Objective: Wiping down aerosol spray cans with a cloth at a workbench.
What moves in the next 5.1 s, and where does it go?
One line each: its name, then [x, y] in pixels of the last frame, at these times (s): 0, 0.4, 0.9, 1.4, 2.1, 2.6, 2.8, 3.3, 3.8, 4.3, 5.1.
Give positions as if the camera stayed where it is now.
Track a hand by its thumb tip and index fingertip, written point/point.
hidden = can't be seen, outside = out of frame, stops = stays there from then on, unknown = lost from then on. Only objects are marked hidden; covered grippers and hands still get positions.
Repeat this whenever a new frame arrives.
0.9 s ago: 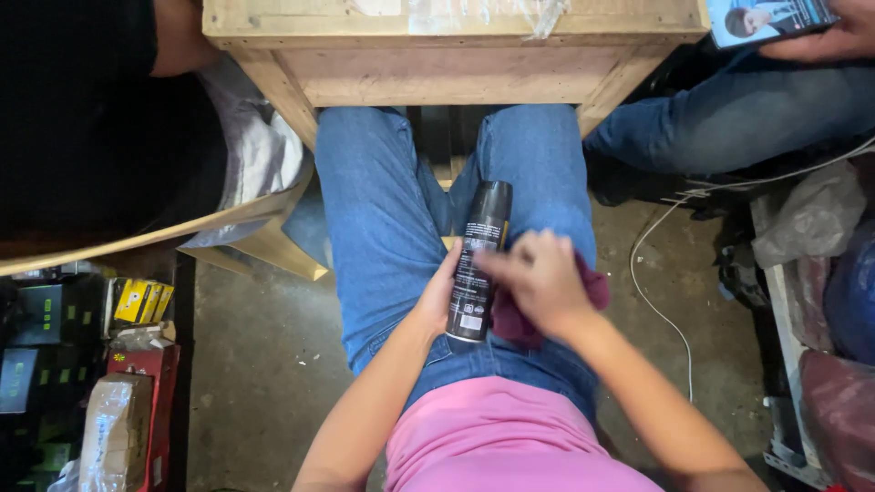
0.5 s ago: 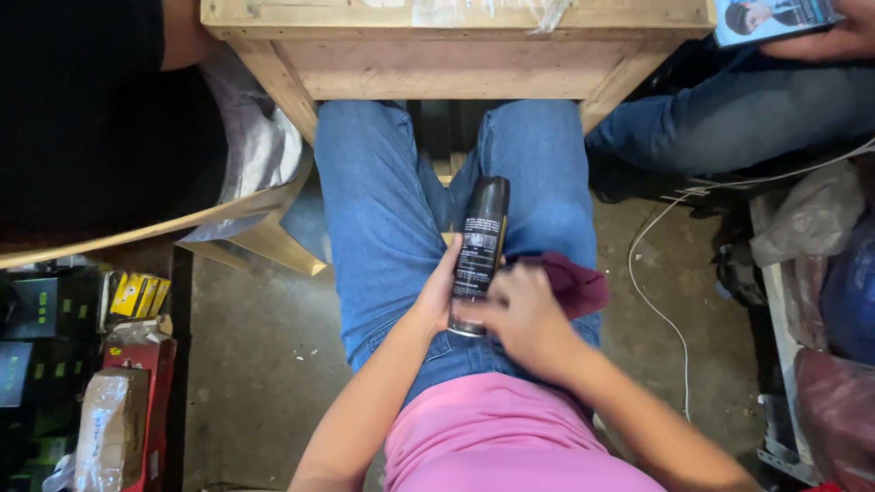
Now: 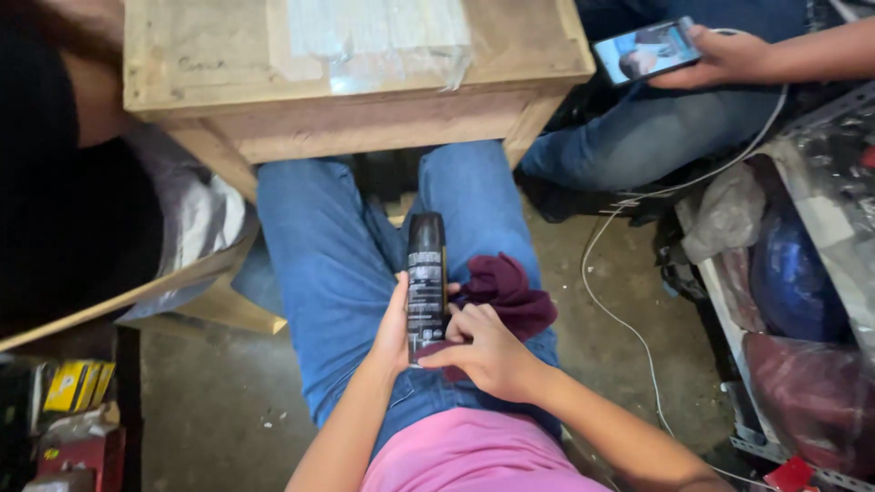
maroon cloth: [506, 301] [500, 310] [507, 296] [516, 296] [498, 302] [489, 304] [495, 295] [498, 294] [479, 302] [501, 295] [473, 301]
left hand: [401, 273]/[452, 285] [403, 279]/[432, 290] [407, 269]/[463, 280] [407, 269]/[464, 279] [414, 284]/[443, 291] [416, 280]/[438, 280] [407, 280]/[441, 284] [406, 274]/[448, 276] [408, 274]/[437, 282] [403, 268]/[450, 273] [418, 276]/[423, 250]
right hand: [448, 360]/[425, 361] [437, 289]/[415, 271] [445, 369]/[419, 363] [449, 371]/[426, 369] [455, 275]/[430, 265] [451, 272]/[433, 263] [445, 299]/[423, 296] [444, 354]/[422, 356] [445, 255]/[424, 246] [443, 355]/[422, 348] [444, 249]/[425, 237]

